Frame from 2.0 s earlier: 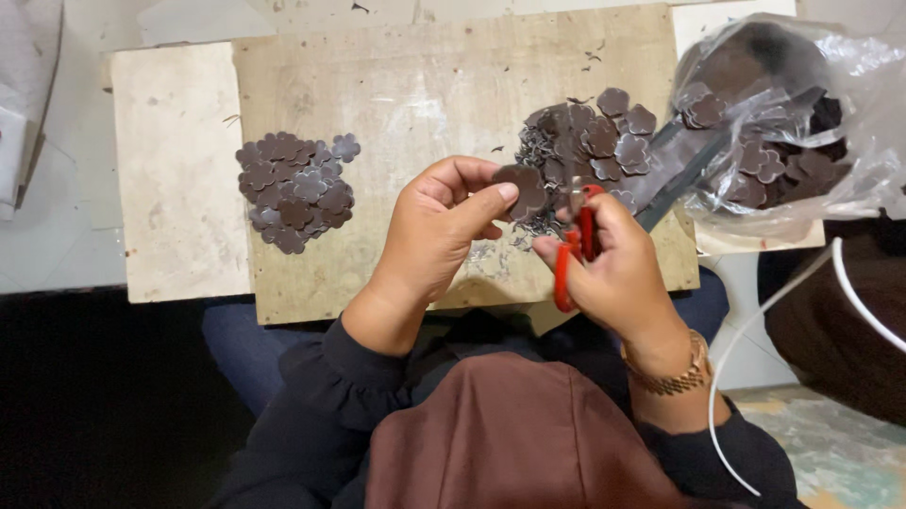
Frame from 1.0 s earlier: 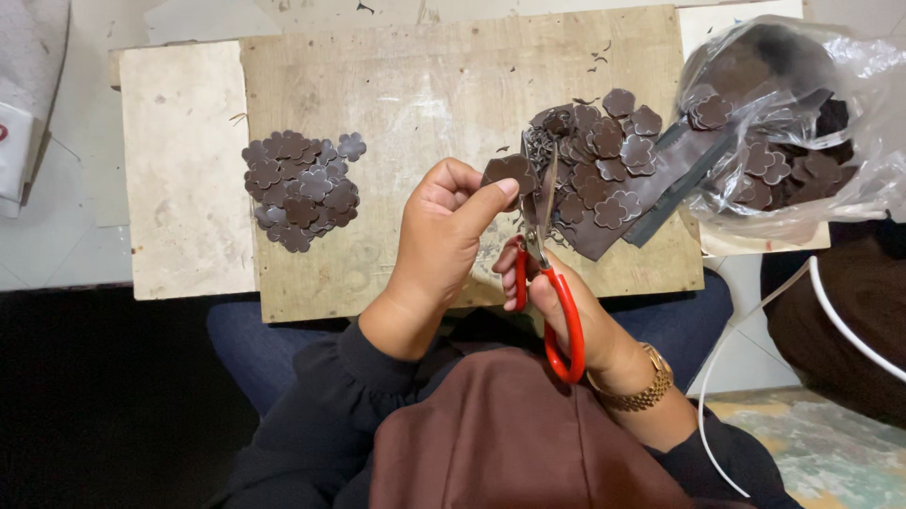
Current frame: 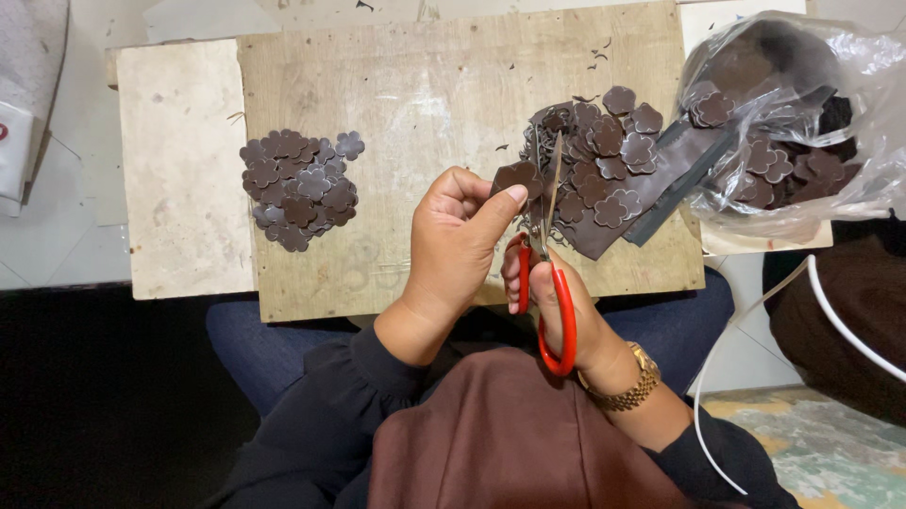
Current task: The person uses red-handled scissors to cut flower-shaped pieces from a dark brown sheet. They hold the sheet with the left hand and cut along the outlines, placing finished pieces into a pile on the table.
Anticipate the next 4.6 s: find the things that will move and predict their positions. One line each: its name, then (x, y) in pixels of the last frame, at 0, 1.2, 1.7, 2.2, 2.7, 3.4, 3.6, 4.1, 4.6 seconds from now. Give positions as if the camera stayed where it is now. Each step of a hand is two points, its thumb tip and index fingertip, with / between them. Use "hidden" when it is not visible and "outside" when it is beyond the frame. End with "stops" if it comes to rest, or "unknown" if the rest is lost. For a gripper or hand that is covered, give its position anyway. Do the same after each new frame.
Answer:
red-handled scissors: (541, 252) (535, 256) (533, 257) (529, 257) (526, 255) stops
dark brown flower-shaped piece: (518, 185) (503, 183) (499, 188) (494, 190) (494, 189) (497, 194) stops
left hand: (515, 194)/(496, 199) (506, 191)/(490, 177) (500, 196)/(481, 171) (496, 196)/(475, 166) (493, 194)/(467, 160) (494, 204)/(464, 162) (495, 204)/(465, 162) (491, 203)/(462, 165) (498, 210)/(469, 169)
right hand: (544, 263)/(507, 271) (537, 271)/(518, 289) (537, 274)/(516, 290) (537, 277)/(519, 294) (533, 278)/(517, 297) (533, 282)/(507, 295) (532, 281)/(509, 294) (532, 281)/(515, 297) (531, 284)/(510, 292)

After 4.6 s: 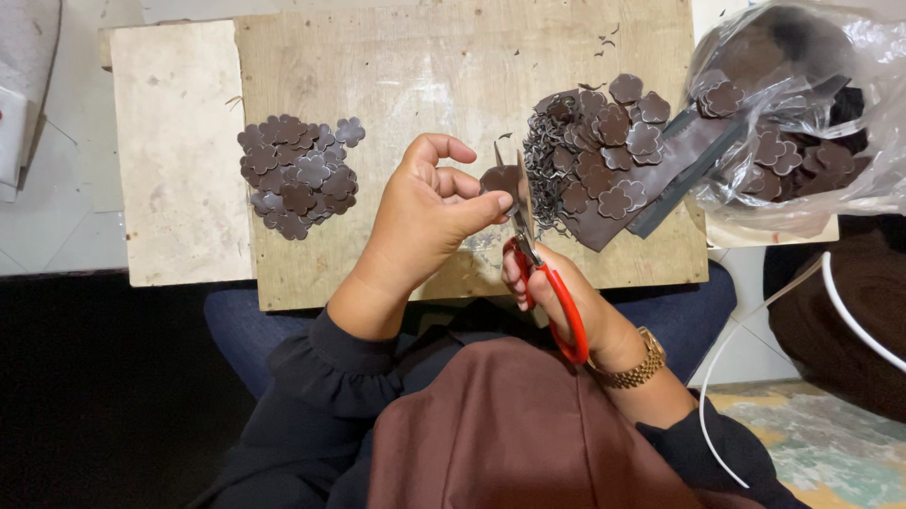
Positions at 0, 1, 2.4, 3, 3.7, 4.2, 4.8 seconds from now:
dark brown flower-shaped piece: (503, 188) (511, 199) (516, 211) (520, 205) (512, 203) (498, 201) (487, 198)
left hand: (502, 199)/(472, 157) (514, 209)/(507, 197) (514, 211)/(506, 218) (520, 207)/(512, 216) (508, 206)/(512, 203) (494, 195)/(501, 199) (486, 190)/(491, 193)
right hand: (534, 275)/(512, 283) (547, 283)/(495, 261) (549, 275)/(496, 243) (542, 263)/(514, 272) (539, 263)/(521, 281) stops

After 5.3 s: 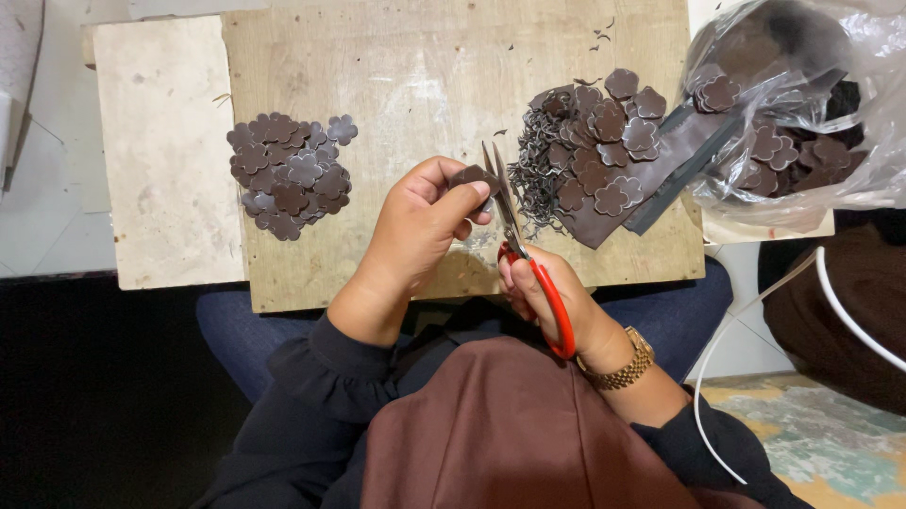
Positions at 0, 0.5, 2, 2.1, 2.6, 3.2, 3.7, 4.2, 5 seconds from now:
left hand: (480, 185)/(481, 185) (472, 181)/(471, 181) (481, 188)/(480, 184) (480, 189)/(478, 183) (479, 189)/(476, 179) (475, 204)/(456, 162) (475, 202)/(459, 161) (471, 199)/(455, 159) (478, 208)/(459, 168)
right hand: (519, 260)/(512, 288) (513, 262)/(507, 290) (518, 270)/(510, 288) (517, 270)/(509, 288) (513, 269)/(507, 289) (513, 281)/(498, 291) stops

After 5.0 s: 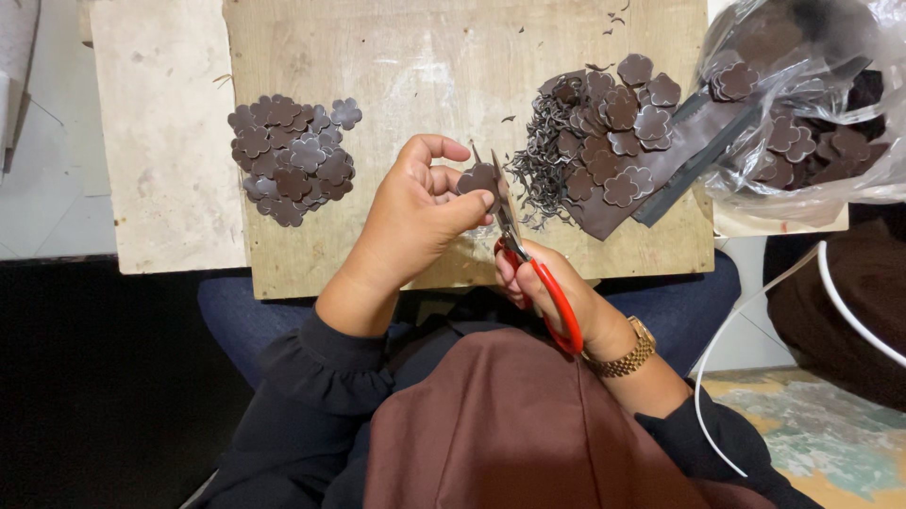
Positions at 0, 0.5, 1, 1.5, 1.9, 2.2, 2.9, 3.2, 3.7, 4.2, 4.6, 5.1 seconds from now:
dark brown flower-shaped piece: (478, 185) (494, 189) (493, 184) (496, 192) (494, 198) (496, 198) (502, 197) (503, 197) (495, 194) (496, 195) (510, 209) (500, 208)
left hand: (485, 196)/(467, 155) (495, 195)/(482, 166) (496, 190)/(488, 173) (499, 196)/(493, 189) (492, 195)/(493, 196) (493, 200)/(494, 199) (497, 197)/(498, 201) (499, 197)/(497, 198) (496, 195)/(496, 192) (497, 195)/(497, 190) (504, 209)/(505, 210) (499, 206)/(496, 207)
right hand: (522, 268)/(506, 281) (523, 270)/(494, 275) (528, 263)/(505, 273) (526, 269)/(492, 268) (528, 272)/(491, 266) (539, 280)/(493, 270) (547, 276)/(490, 259) (539, 284)/(490, 254) (535, 267)/(506, 276) (534, 271)/(504, 276) (542, 267)/(494, 264) (530, 264)/(510, 273)

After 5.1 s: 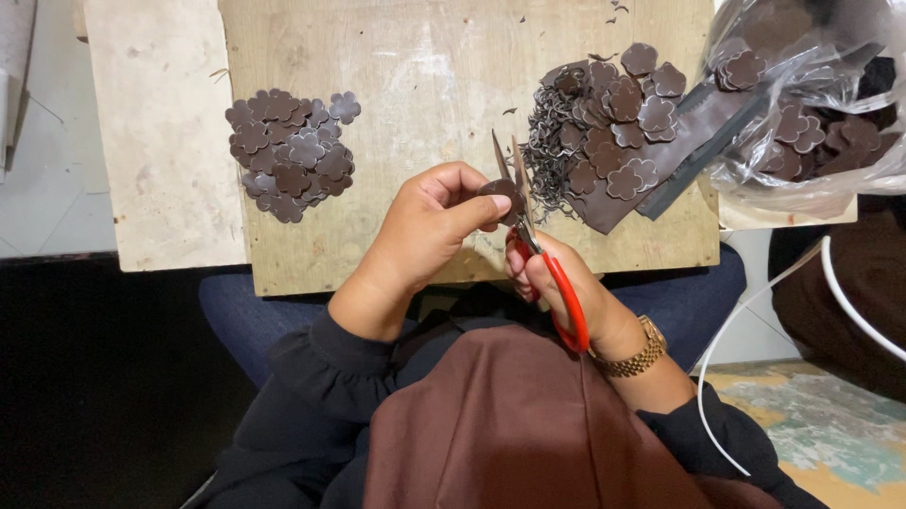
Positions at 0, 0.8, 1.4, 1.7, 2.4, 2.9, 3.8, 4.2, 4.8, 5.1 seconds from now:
dark brown flower-shaped piece: (501, 202) (492, 199) (488, 200) (483, 200) (472, 190) (468, 180) (479, 181) stops
left hand: (501, 200)/(498, 202) (495, 186)/(497, 189) (487, 188)/(489, 189) (485, 185)/(483, 190) (478, 188)/(480, 187) (473, 183)/(474, 182) (482, 186)/(480, 178) (487, 187)/(483, 180) (481, 188)/(472, 170) (477, 186)/(462, 165)
right hand: (532, 259)/(512, 268) (529, 256)/(515, 274) (526, 258)/(516, 278) (521, 259)/(513, 280) (518, 258)/(513, 280) (520, 247)/(516, 275) (513, 263)/(500, 274) stops

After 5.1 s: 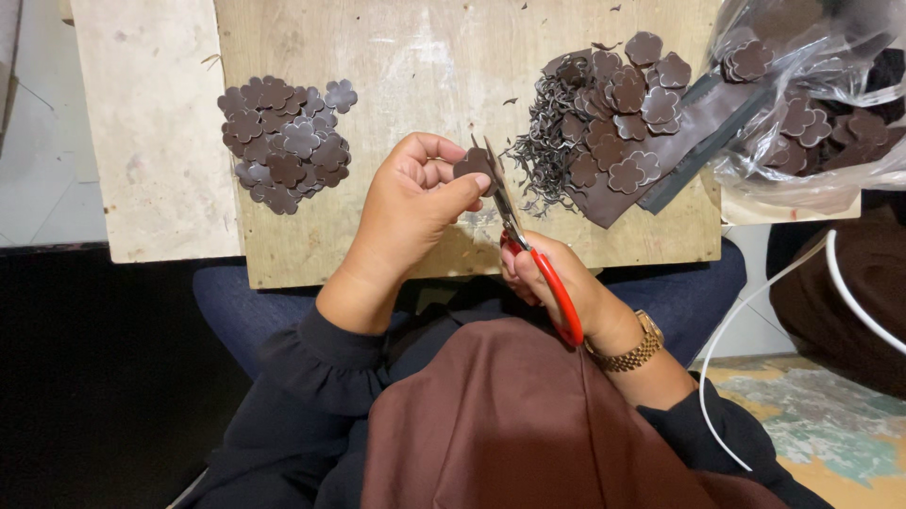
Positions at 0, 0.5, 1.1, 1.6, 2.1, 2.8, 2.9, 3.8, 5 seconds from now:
red-handled scissors: (514, 233) (512, 235) (513, 237) (510, 240) (503, 237) (499, 244) (500, 244) (503, 244) (507, 240)
dark brown flower-shaped piece: (476, 171) (477, 172) (481, 179) (483, 185) (473, 183) (471, 191) (469, 192) (479, 201) (481, 202)
left hand: (476, 179)/(462, 157) (469, 177)/(457, 153) (475, 185)/(458, 159) (478, 192)/(462, 171) (474, 188)/(461, 176) (468, 194)/(460, 187) (470, 193)/(461, 186) (478, 206)/(473, 203) (479, 198)/(479, 204)
right hand: (519, 257)/(514, 276) (519, 256)/(513, 278) (521, 260)/(511, 278) (515, 272)/(499, 273) (513, 261)/(498, 276) (510, 277)/(481, 271) (510, 276)/(488, 277) (510, 274)/(472, 249) (517, 258)/(483, 268)

